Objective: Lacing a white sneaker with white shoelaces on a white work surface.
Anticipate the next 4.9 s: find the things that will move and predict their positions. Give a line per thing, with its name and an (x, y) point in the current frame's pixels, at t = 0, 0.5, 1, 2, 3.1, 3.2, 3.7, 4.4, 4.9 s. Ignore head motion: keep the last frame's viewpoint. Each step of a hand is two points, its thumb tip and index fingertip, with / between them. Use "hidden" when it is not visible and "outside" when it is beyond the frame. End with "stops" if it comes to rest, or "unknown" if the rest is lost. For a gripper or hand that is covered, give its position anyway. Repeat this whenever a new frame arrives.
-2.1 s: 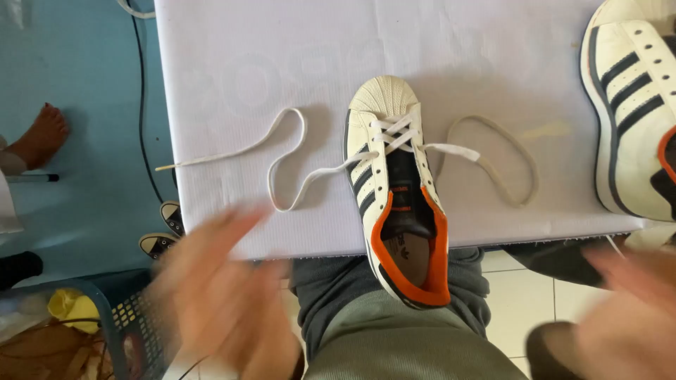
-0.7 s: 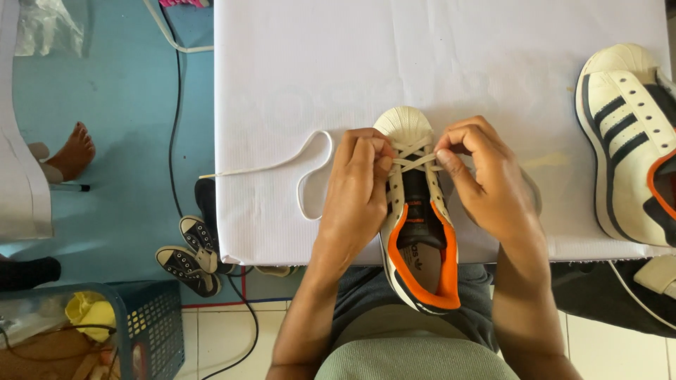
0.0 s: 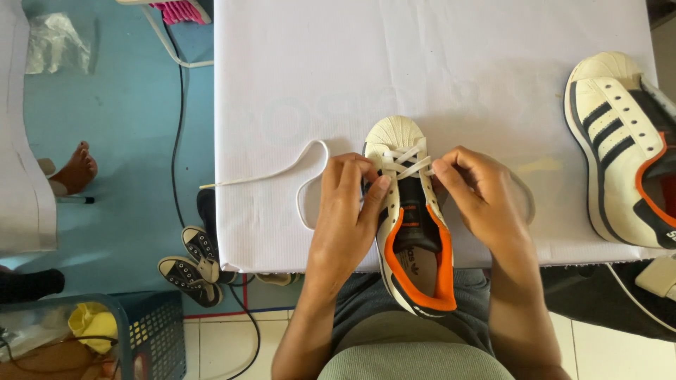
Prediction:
white shoelace: (402, 169) (399, 170) (399, 170) (381, 184) (371, 178) stops
left hand: (385, 178)/(376, 184) (369, 191)/(359, 201) (371, 191)/(370, 190) (332, 196)/(351, 187) (368, 196)/(378, 190) (369, 196)/(378, 191) (371, 195)/(378, 194) (365, 195)/(371, 203) (363, 195)/(368, 207)
right hand: (433, 162)/(435, 183) (446, 170)/(443, 183) (412, 190)/(428, 172) (417, 213)/(418, 199) (416, 209)/(419, 199) stops

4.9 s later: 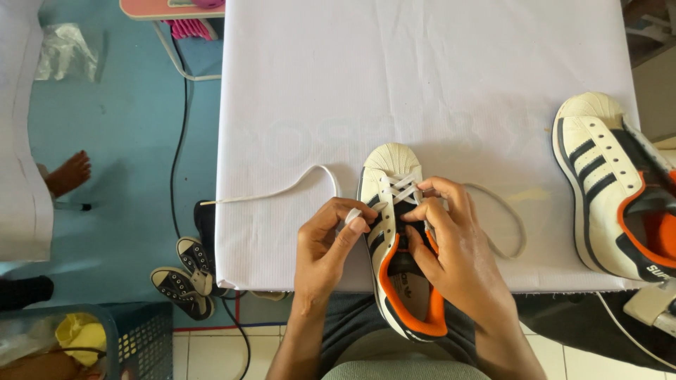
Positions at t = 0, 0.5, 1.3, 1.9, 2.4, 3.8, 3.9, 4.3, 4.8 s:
white shoelace: (370, 208) (370, 248) (341, 222) (325, 242) (361, 221) (385, 200) (384, 199) (382, 205) (383, 224)
left hand: (361, 220)/(365, 230) (380, 258)/(385, 273) (137, 369)/(199, 351) (156, 275)/(132, 262) (353, 261)/(366, 255) (395, 203)/(404, 188) (393, 202)/(400, 193) (395, 207)/(401, 203) (410, 220)/(412, 218)
right hand: (409, 231)/(412, 223) (408, 231)/(413, 221) (421, 175)/(411, 167) (349, 284)/(335, 238) (386, 246)/(377, 238) (400, 198)/(416, 143) (405, 199)/(420, 142) (410, 247)/(429, 206) (444, 225)/(441, 216)

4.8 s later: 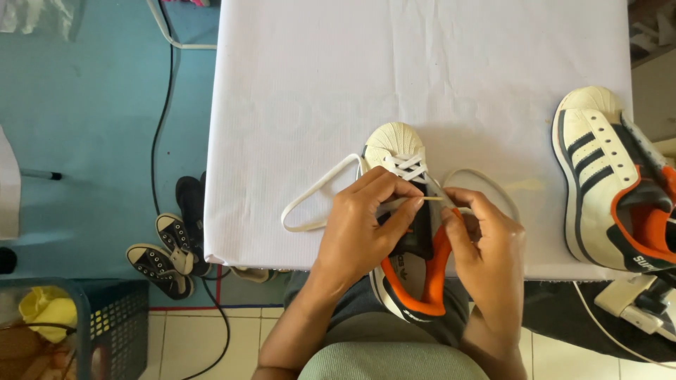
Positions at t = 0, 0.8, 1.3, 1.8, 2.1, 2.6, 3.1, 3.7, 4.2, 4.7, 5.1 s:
white sneaker with black stripes and orange collar: (409, 222) (411, 226) (407, 223) (399, 224) (405, 222) (393, 212) (402, 214) (396, 213) (401, 218) (402, 219) (407, 226)
white shoelace: (389, 203) (335, 194) (413, 190) (440, 193) (410, 180) (434, 196) (407, 181) (436, 198) (406, 177) (442, 198) (420, 183)
left hand: (418, 199)/(419, 197) (424, 197)/(423, 202) (419, 234)/(406, 152) (407, 223)/(371, 168) (393, 233)/(365, 183) (387, 234)/(359, 191) (391, 234)/(363, 191) (388, 236)/(364, 194) (391, 234)/(365, 193) (395, 236)/(366, 194) (397, 233)/(372, 194)
right hand: (447, 208)/(444, 199) (450, 207)/(441, 190) (452, 194)/(448, 194) (560, 231)/(562, 232) (443, 198)/(449, 193) (542, 226)/(540, 228) (455, 194)/(456, 189) (526, 235)/(518, 241) (432, 178)/(435, 189) (520, 208)/(517, 233) (447, 201)/(448, 204)

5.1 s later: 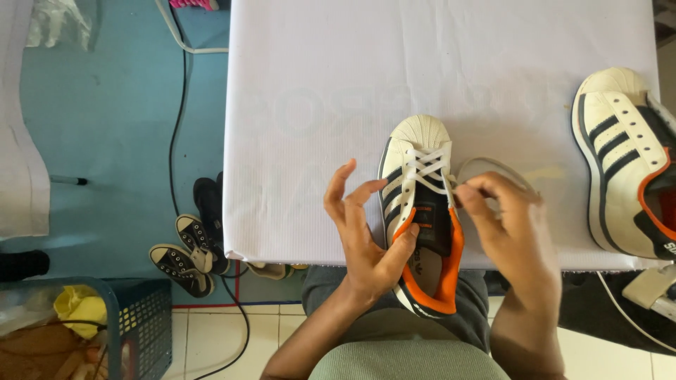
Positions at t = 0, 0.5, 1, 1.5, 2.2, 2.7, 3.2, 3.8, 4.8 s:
white shoelace: (433, 175) (428, 171) (427, 173) (455, 191) (437, 179) (425, 168) (448, 168) (422, 179) (445, 190)
left hand: (411, 226)/(385, 188) (417, 225)/(406, 204) (412, 226)/(426, 211) (408, 229)/(420, 217) (411, 228)/(420, 213) (412, 227)/(421, 210) (412, 227)/(422, 211) (424, 232)/(411, 191) (429, 184)/(429, 185)
right hand: (461, 193)/(463, 196) (456, 176)/(460, 208) (458, 179)/(456, 208) (537, 243)/(523, 262) (509, 204)/(509, 182) (454, 181)/(452, 173) (503, 154)/(497, 182) (446, 188)/(411, 194) (458, 168)/(449, 191)

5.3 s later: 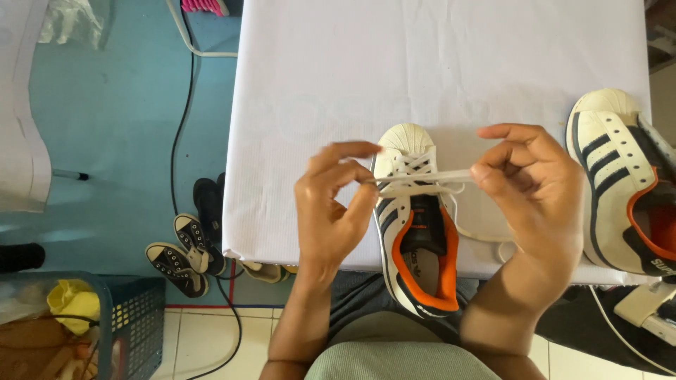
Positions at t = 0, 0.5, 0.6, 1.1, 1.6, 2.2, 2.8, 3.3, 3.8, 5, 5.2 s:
white shoelace: (425, 182) (423, 177) (426, 183) (424, 178) (418, 166) (433, 168) (428, 178) (437, 172) (431, 176) stops
left hand: (366, 184)/(375, 199) (437, 184)/(443, 155) (447, 187)/(444, 165) (352, 191)/(361, 205) (349, 182)/(361, 187) (394, 174)/(392, 188) (426, 192)/(429, 187) (424, 179)/(431, 169) (406, 211)/(398, 191) (392, 195)/(399, 192) (392, 194)/(407, 186)
right hand: (475, 165)/(482, 138) (443, 166)/(449, 124) (449, 161)/(451, 132) (500, 133)/(502, 122) (512, 125)/(517, 101) (519, 131)/(503, 158) (433, 191)/(428, 180) (428, 180)/(433, 165) (431, 184)/(434, 179) (421, 196)/(422, 200) (416, 203)/(421, 201)

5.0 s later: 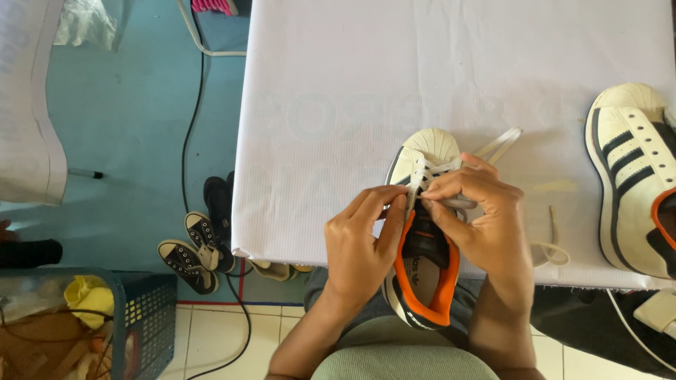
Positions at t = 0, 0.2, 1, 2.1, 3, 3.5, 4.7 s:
white shoelace: (438, 182) (441, 181) (408, 189) (399, 190) (417, 185) (422, 179) (425, 181)
left hand: (399, 197)/(406, 194) (399, 196)/(414, 188) (244, 188)/(246, 184) (262, 177)/(265, 181) (389, 193)/(383, 202) (414, 183)/(411, 181) (406, 179)/(415, 174)
right hand: (429, 197)/(430, 201) (424, 204)/(429, 202) (443, 235)/(479, 163) (446, 228)/(469, 166) (457, 191)/(461, 199) (428, 179)/(427, 175) (437, 179)/(434, 173)

